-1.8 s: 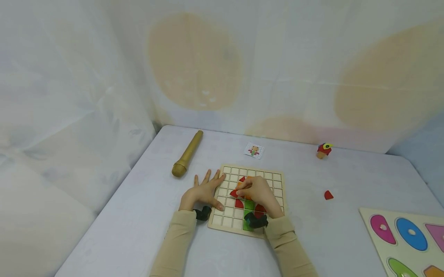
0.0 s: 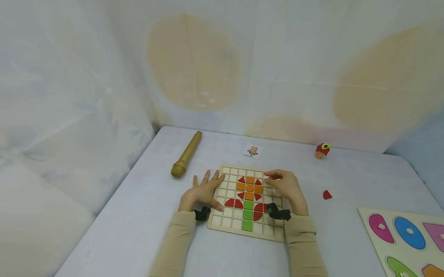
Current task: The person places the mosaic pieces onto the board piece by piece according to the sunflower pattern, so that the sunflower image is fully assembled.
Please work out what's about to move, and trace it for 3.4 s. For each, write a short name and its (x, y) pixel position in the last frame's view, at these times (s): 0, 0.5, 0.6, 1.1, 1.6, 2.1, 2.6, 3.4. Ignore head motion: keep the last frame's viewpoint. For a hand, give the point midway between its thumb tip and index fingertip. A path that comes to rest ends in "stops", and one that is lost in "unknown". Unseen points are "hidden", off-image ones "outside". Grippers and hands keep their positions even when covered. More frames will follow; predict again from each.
red quarter-circle mosaic piece: (327, 195) (327, 193) (326, 193) (326, 190) (306, 187) (276, 184) (249, 201) hidden
right hand: (266, 177) (311, 179) (318, 182) (326, 189) (307, 185) (278, 182) (251, 198) unknown

